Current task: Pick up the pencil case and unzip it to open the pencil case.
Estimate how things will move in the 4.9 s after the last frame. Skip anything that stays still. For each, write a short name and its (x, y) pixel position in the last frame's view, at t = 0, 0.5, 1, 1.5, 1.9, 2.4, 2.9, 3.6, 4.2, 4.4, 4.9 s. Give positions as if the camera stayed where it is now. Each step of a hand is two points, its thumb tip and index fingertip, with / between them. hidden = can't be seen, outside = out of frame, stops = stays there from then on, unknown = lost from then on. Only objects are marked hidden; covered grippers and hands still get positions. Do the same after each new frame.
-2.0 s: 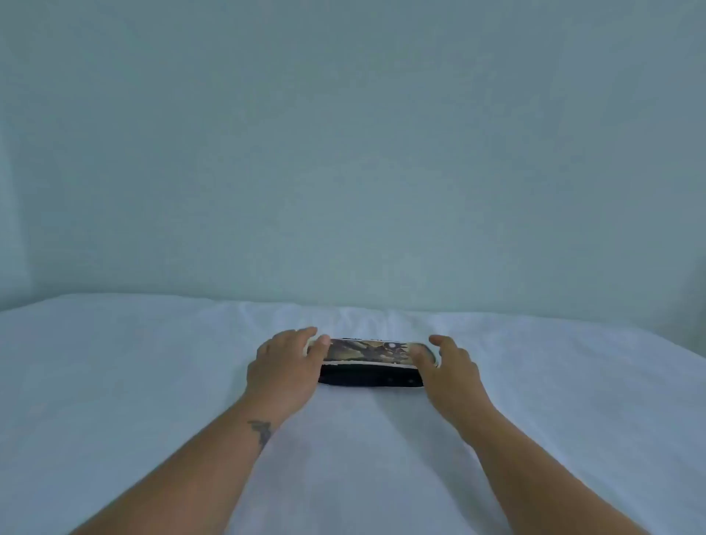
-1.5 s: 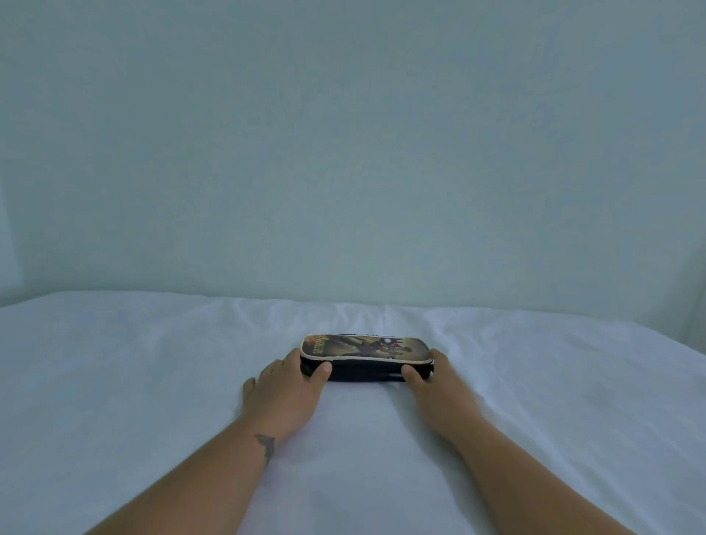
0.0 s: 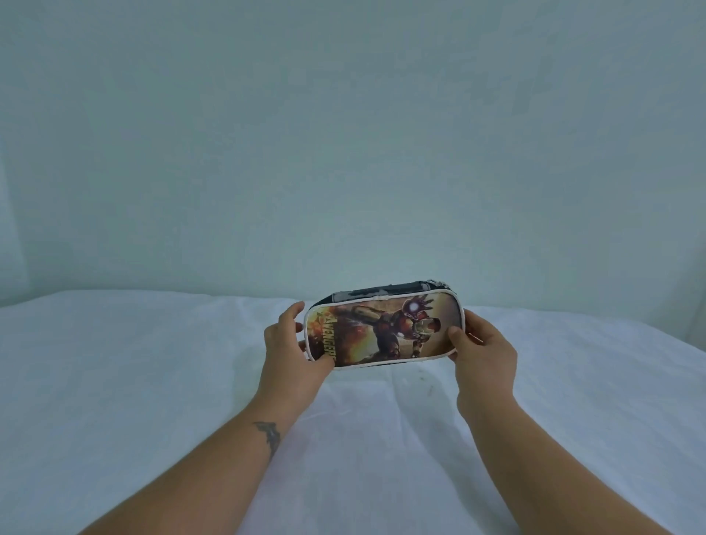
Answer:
Avengers zippered pencil case: (384, 325) (373, 328) (348, 323) (333, 319) (331, 319) (334, 319) (347, 316) (363, 313) (365, 295) (366, 299) (386, 332)
left hand: (334, 355)/(305, 303) (363, 336)/(328, 274) (360, 321)/(348, 300) (338, 313)/(345, 290) (333, 312)/(340, 290) (337, 312)/(343, 290) (352, 313)/(353, 296) (371, 315)/(362, 299) (375, 289)/(354, 270) (378, 293)/(329, 237) (381, 332)/(371, 277)
right hand: (451, 331)/(456, 310) (438, 315)/(439, 298) (418, 304)/(407, 281) (394, 282)/(399, 285) (379, 294)/(388, 287) (389, 287)/(384, 290) (424, 268)/(420, 276) (438, 287)/(431, 289) (397, 325)/(387, 321) (419, 307)/(410, 306) (420, 290)/(416, 298)

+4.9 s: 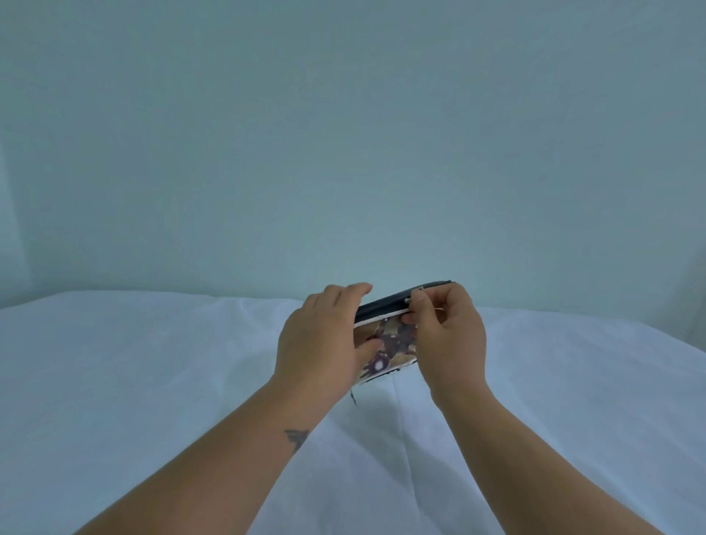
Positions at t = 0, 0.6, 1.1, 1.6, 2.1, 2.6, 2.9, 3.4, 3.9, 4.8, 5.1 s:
Avengers zippered pencil case: (386, 333) (380, 320) (385, 317) (388, 314) (367, 295) (379, 299) (378, 301) (362, 286) (321, 285) (329, 295) (336, 295)
left hand: (382, 333)/(371, 278) (382, 320)/(366, 305) (387, 321)/(371, 302) (386, 325)/(371, 302) (378, 306)/(357, 275) (379, 305)/(373, 288) (384, 308)/(375, 290) (366, 288)/(344, 269) (326, 263)/(299, 255) (302, 290)/(311, 268) (295, 300)/(300, 283)
right hand: (420, 291)/(416, 299) (388, 300)/(390, 309) (431, 271)/(432, 282) (459, 258)/(455, 269) (404, 263)/(409, 269) (452, 247)/(454, 258) (438, 275)/(438, 273) (421, 283)/(410, 303) (357, 351)/(345, 355) (387, 340)/(377, 339) (429, 323)/(414, 314)

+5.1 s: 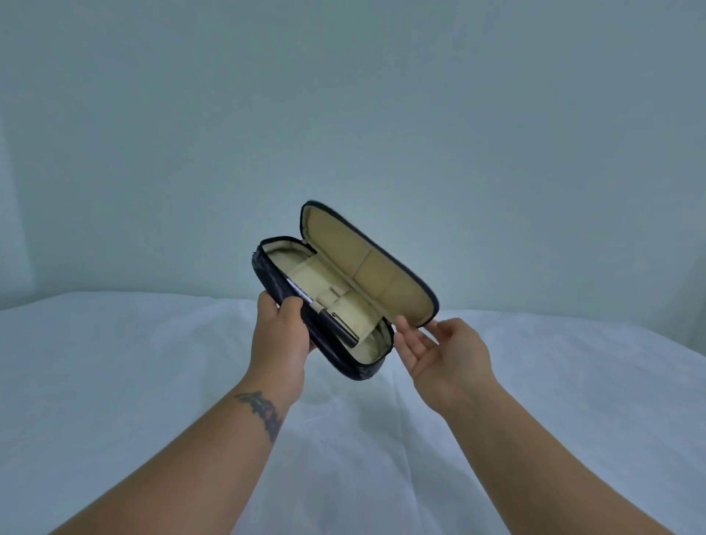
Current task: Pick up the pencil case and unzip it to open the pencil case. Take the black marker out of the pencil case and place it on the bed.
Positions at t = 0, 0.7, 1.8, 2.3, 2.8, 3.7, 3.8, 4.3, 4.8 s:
Avengers zippered pencil case: (336, 298) (350, 312) (338, 318) (329, 312) (325, 310) (323, 323) (326, 327) (327, 331) (326, 336)
black marker: (323, 312) (330, 327) (318, 342) (321, 357) (322, 358) (344, 350) (349, 350) (360, 351) (395, 337)
left hand: (296, 303)/(301, 285) (332, 309)/(317, 291) (315, 312)/(306, 308) (306, 309)/(297, 305) (305, 306)/(295, 301) (300, 318)/(292, 309) (302, 320)/(294, 312) (308, 322)/(295, 314) (300, 328)/(298, 325)
right hand: (429, 326)/(414, 317) (430, 324)/(427, 338) (330, 373)/(341, 374) (336, 384)/(349, 382) (335, 373)/(351, 379) (377, 360)/(393, 365) (384, 355)/(398, 363) (398, 355)/(405, 359) (430, 333)/(426, 333)

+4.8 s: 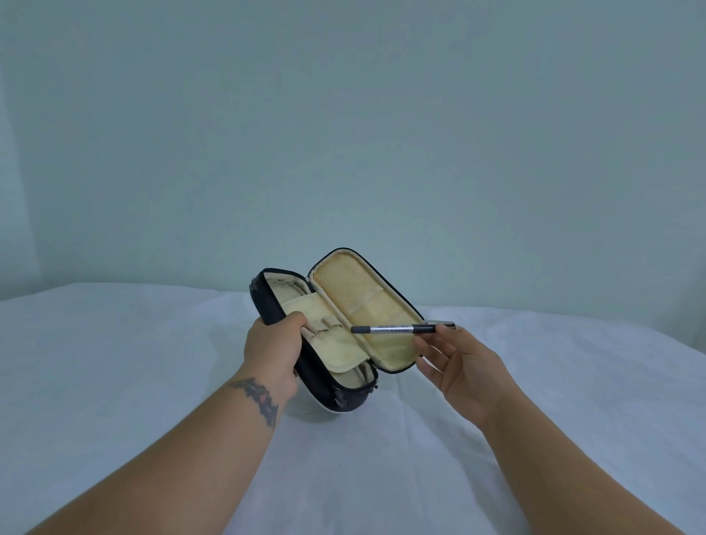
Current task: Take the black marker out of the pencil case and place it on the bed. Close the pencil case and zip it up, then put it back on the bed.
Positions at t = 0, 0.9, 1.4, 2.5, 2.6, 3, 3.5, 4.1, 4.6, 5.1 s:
Avengers zippered pencil case: (330, 330) (336, 331) (339, 330) (336, 315) (335, 314) (333, 313) (326, 307) (320, 303) (311, 300) (289, 291)
black marker: (403, 329) (470, 406) (465, 399) stops
left hand: (305, 321)/(302, 318) (308, 318)/(303, 318) (310, 318)/(307, 317) (310, 293)/(322, 287) (304, 286)/(322, 286) (334, 292)/(323, 290) (306, 286)/(306, 284) (300, 281)/(299, 275) (291, 279)/(287, 270) (272, 274)/(267, 267)
right hand: (434, 328)/(431, 328) (459, 375)/(464, 391) (464, 323)/(464, 352) (356, 341)/(354, 316) (349, 348)/(347, 317) (339, 362)/(334, 331) (405, 330)/(381, 315) (393, 325)/(376, 323) (395, 323)/(389, 345) (381, 331)/(378, 355)

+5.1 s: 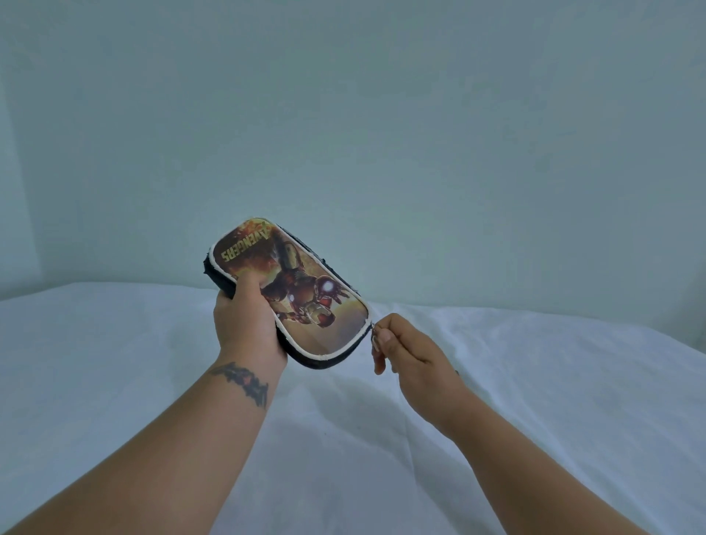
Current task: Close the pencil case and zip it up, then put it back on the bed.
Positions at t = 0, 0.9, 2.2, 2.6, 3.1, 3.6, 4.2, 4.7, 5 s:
Avengers zippered pencil case: (289, 291) (277, 281) (355, 290) (357, 288) (364, 285) (371, 286) (394, 293) (388, 294) (384, 293)
left hand: (273, 274)/(267, 266) (254, 266)/(245, 266) (337, 305)/(357, 280) (323, 303)/(350, 279) (342, 296)/(372, 261) (359, 283)/(376, 256) (361, 295)/(372, 242) (375, 300)/(375, 277) (379, 295)/(380, 268)
right hand: (382, 332)/(379, 355) (316, 363)/(308, 378) (385, 297)/(386, 283) (388, 287)/(390, 285) (408, 274)/(408, 275) (427, 270)/(424, 278) (438, 274)/(437, 283) (392, 294)/(387, 298) (407, 280)/(405, 285)

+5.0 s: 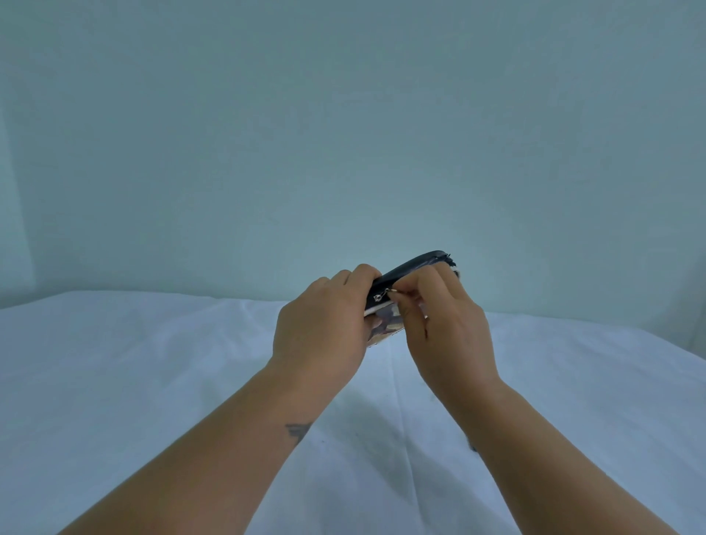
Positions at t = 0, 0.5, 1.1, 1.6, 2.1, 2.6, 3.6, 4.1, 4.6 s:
Avengers zippered pencil case: (381, 301) (371, 307) (359, 312) (343, 311) (350, 315) (336, 309) (358, 315) (359, 347) (361, 358)
left hand: (376, 303)/(376, 275) (369, 302)/(374, 274) (350, 307)/(360, 278) (382, 299)/(381, 266) (382, 280)/(372, 250) (333, 240)/(311, 219) (308, 313)/(287, 305) (310, 354)/(311, 342) (321, 357)/(310, 341)
right hand: (403, 288)/(401, 293) (429, 281)/(421, 284) (454, 279)/(450, 285) (420, 276)/(404, 272) (451, 266)/(444, 269) (414, 283)/(416, 295) (422, 337)/(431, 314) (417, 366)/(409, 356) (403, 359)/(407, 343)

